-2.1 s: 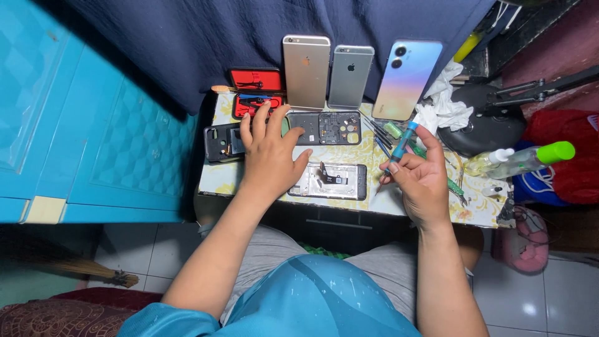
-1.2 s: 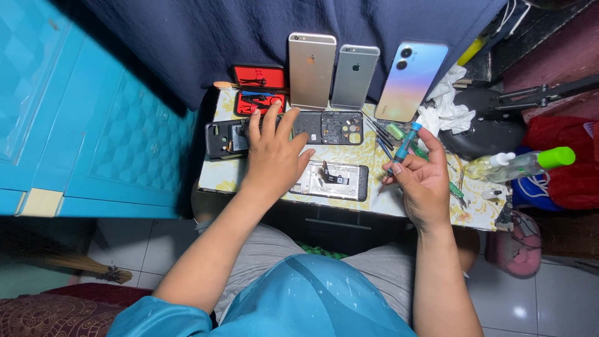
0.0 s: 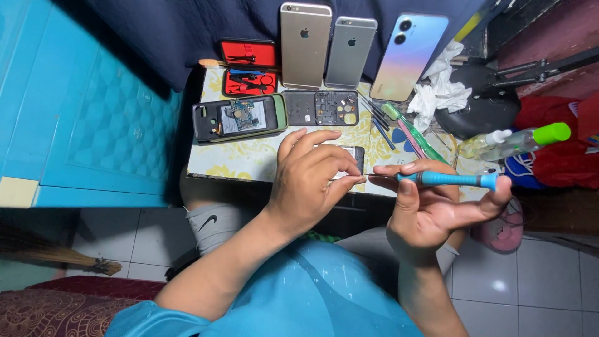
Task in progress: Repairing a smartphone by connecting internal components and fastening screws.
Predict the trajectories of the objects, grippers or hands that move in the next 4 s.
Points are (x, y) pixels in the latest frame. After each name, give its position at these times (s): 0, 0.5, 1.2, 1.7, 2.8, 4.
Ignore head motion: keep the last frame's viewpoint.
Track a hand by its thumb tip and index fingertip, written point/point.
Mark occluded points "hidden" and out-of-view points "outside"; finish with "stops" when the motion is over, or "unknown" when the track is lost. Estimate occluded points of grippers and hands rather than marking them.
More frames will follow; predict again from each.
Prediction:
blue precision screwdriver: (436, 179) (424, 178) (428, 142) (426, 140) (397, 141) (395, 144)
left hand: (362, 175)/(353, 176) (359, 175)/(352, 175) (379, 162)/(373, 136) (363, 174)/(356, 149) (366, 179)/(357, 152) (364, 180)/(356, 152)
right hand: (410, 174)/(494, 178) (396, 176)/(476, 178) (410, 146)/(474, 137) (408, 142)/(473, 133) (380, 152)/(421, 128) (378, 154)/(420, 131)

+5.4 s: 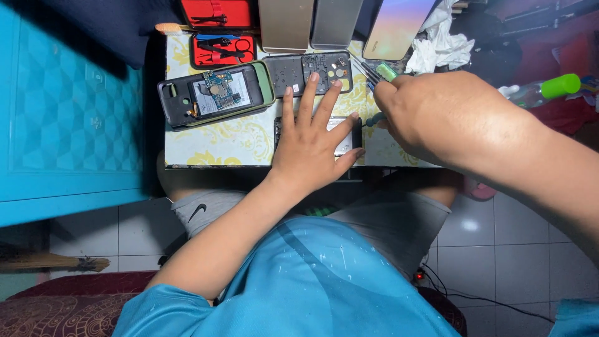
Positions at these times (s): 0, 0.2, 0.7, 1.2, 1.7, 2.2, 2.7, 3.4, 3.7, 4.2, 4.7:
blue precision screwdriver: (374, 120) hidden hidden hidden hidden (395, 103) (384, 108) stops
right hand: (389, 119)/(400, 105) (392, 117)/(401, 115) (370, 115)/(400, 109) (371, 119)/(389, 106) (364, 118)/(402, 114) (403, 114)/(399, 101) (387, 126)/(389, 119) (374, 152)/(366, 151) (368, 152)/(365, 152) (376, 152)/(367, 149) (383, 151)/(366, 148)

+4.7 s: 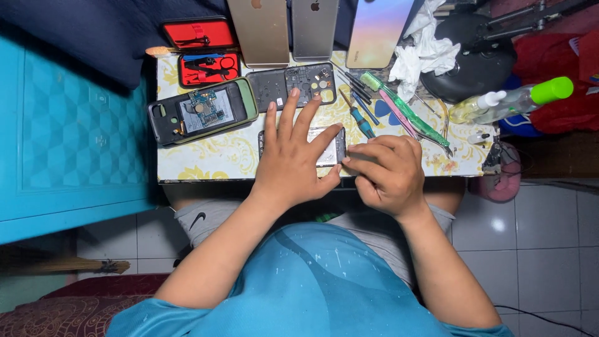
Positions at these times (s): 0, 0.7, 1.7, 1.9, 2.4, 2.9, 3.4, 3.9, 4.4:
small blue-green circuit board: (203, 106) (203, 106) (203, 106) (203, 106) (203, 106) (203, 106) (205, 110) (219, 127) (235, 172)
left hand: (338, 166)/(341, 127) (311, 172)/(296, 135) (301, 157)/(286, 129) (282, 153)/(269, 128) (225, 148)/(204, 132) (217, 127)/(184, 76) (215, 129)/(193, 74) (205, 124)/(180, 90) (214, 169)/(200, 151)
right hand: (363, 165)/(346, 163) (343, 159)/(351, 132) (335, 162)/(338, 135) (338, 160)/(343, 130) (334, 164)/(344, 126) (333, 164)/(346, 126) (333, 164)/(346, 125) (332, 164)/(345, 124) (329, 166)/(340, 132)

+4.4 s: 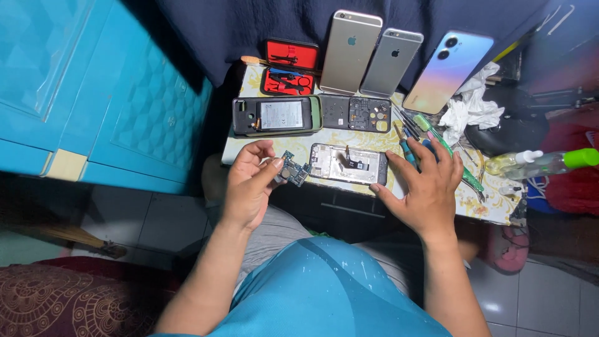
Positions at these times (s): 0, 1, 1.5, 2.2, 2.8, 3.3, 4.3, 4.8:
small blue-green circuit board: (292, 170) (354, 170) (361, 166) (369, 169) (356, 178) (351, 183) (316, 134) (321, 137)
left hand: (280, 161)/(270, 144) (348, 182)/(338, 159) (343, 177)/(338, 159) (365, 200)/(359, 163) (346, 182)/(348, 183) (356, 188)/(356, 183) (322, 136)/(323, 135) (325, 138)/(326, 138)
right hand: (374, 185)/(390, 157) (367, 185)/(362, 184) (371, 180)/(368, 182) (366, 190)/(367, 186) (385, 190)/(381, 183) (374, 189)/(368, 189) (397, 117)/(397, 113) (395, 128)/(397, 124)

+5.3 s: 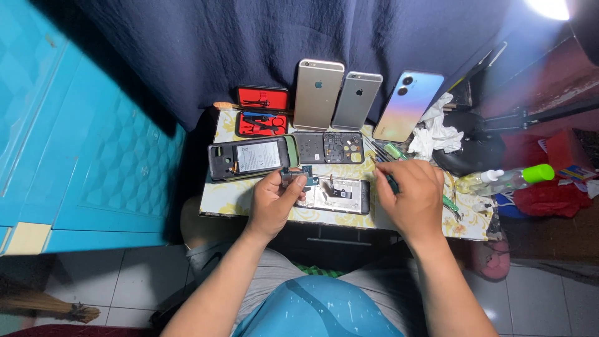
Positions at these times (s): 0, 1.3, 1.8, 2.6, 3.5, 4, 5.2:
small blue-green circuit board: (299, 177) (298, 176) (287, 169) (290, 165) (296, 170) (301, 167) (311, 183)
left hand: (303, 180)/(303, 175) (300, 179)/(301, 179) (289, 170)/(287, 168) (291, 166)/(289, 170) (299, 170)/(296, 168) (285, 160)/(295, 158) (317, 188)/(311, 172)
right hand: (378, 172)/(378, 169) (359, 206)/(359, 194) (354, 182)/(349, 176) (331, 179)/(332, 179) (332, 178)/(333, 171) (344, 177)/(344, 157) (348, 178)/(340, 176)

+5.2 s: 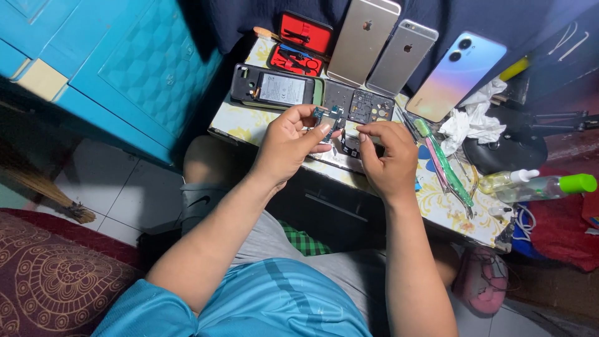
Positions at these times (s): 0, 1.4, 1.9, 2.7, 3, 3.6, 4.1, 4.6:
small blue-green circuit board: (327, 122) (335, 131) (338, 148) (345, 130) (331, 139) (333, 145) (333, 145) (331, 136)
left hand: (331, 126)/(330, 112) (320, 128)/(329, 140) (345, 156)/(341, 144) (345, 137)/(345, 115) (331, 127)/(342, 121) (336, 136)/(339, 132) (335, 135)/(334, 135) (338, 137)/(333, 130)
right hand: (366, 131)/(358, 126) (359, 130)/(358, 127) (360, 126)/(359, 124) (369, 126)/(368, 121) (369, 128)/(368, 125) (351, 132)/(352, 133) stops

